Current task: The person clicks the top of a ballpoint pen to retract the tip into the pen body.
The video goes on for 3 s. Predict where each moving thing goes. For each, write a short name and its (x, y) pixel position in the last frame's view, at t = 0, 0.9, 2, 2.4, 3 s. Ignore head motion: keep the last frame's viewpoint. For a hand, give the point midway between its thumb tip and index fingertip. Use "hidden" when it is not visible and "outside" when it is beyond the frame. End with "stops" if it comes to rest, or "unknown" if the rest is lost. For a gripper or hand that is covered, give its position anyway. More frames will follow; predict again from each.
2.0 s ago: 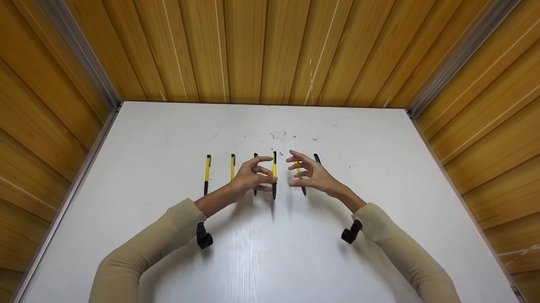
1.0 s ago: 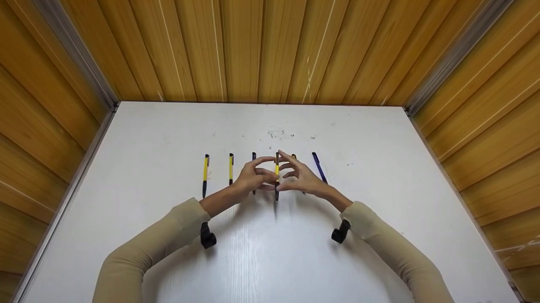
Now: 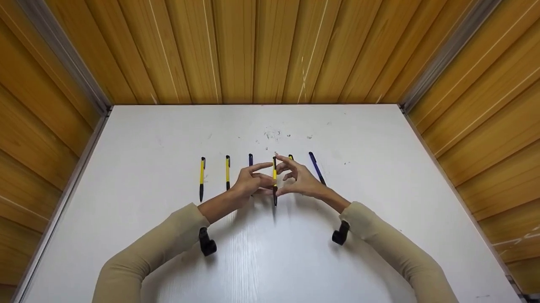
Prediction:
left hand: (278, 176) (275, 172) (277, 168) (278, 171) (283, 164)
right hand: (280, 176) (277, 173) (306, 165) (313, 166) (325, 166)

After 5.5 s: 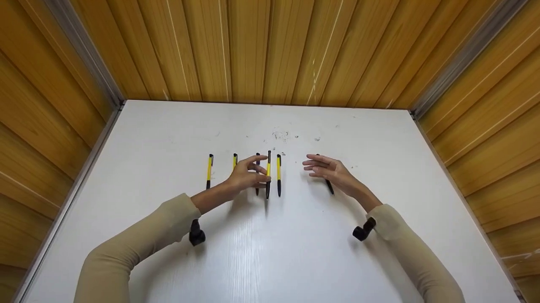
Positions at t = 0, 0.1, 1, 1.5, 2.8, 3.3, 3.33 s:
yellow and black ballpoint pen: (268, 174) (269, 174) (277, 178) stops
left hand: (273, 171) (274, 171) (282, 175) stops
right hand: (314, 166) (310, 166) (288, 174) (284, 175) stops

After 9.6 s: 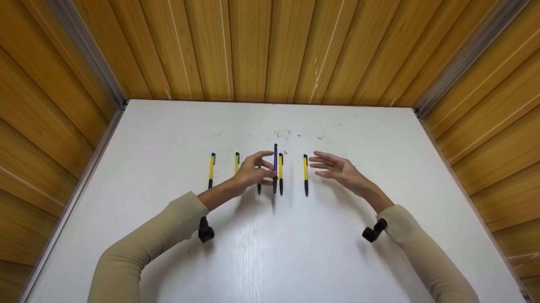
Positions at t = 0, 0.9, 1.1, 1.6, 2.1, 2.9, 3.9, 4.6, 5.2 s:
blue ballpoint pen: (275, 168) (284, 173) (286, 175) (285, 176) (286, 177) (284, 178) (285, 176) (285, 177) (282, 171)
left hand: (280, 166) (289, 172) (290, 171) (289, 171) (290, 173) (288, 175) (289, 172) (289, 172) (287, 168)
right hand: (320, 166) (296, 169) (293, 170) (291, 171) (292, 172) (291, 175) (290, 173) (291, 173) (297, 168)

